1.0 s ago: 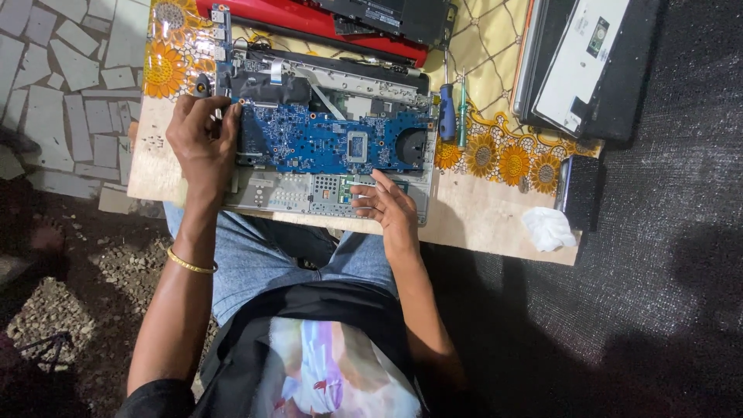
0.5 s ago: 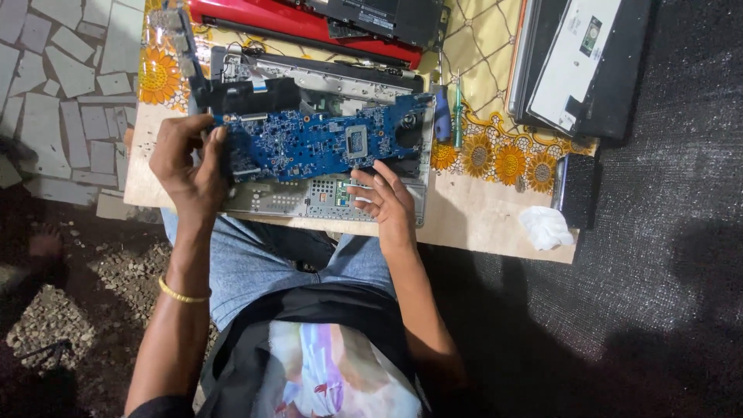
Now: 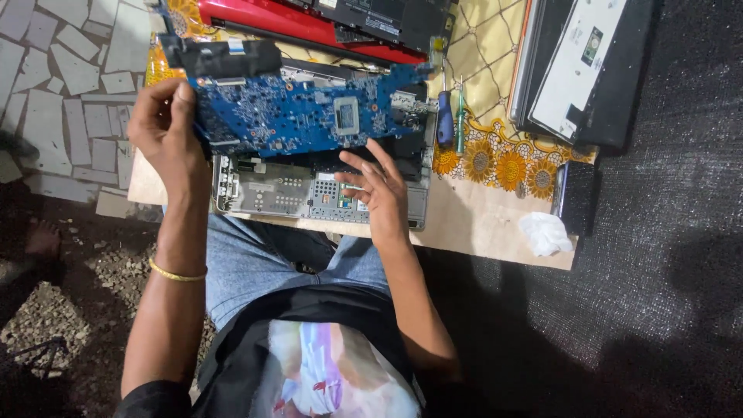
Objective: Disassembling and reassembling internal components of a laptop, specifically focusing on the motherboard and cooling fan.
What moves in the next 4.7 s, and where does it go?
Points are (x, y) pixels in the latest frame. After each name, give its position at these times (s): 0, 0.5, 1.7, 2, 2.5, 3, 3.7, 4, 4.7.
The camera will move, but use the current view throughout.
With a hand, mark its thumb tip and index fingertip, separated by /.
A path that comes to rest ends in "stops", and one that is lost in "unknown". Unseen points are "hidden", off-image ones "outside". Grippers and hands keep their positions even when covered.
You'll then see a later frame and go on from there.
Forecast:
blue laptop motherboard: (296, 115) (236, 44) (319, 126) (315, 119) (312, 113) (316, 112) (319, 110) (316, 108) (321, 97)
left hand: (185, 89)/(190, 88) (119, 44)/(123, 47) (231, 144)/(210, 114) (225, 122)/(212, 92) (219, 114)/(207, 85) (228, 112)/(217, 87) (228, 112)/(216, 86) (226, 111)/(212, 86) (233, 93)/(224, 69)
right hand: (364, 166)/(369, 139) (347, 89)/(341, 47) (372, 142)/(359, 141) (366, 150)/(345, 145) (368, 161)/(342, 153) (380, 182)/(364, 173) (419, 196)/(431, 181) (421, 185)/(429, 174) (424, 178)/(432, 166)

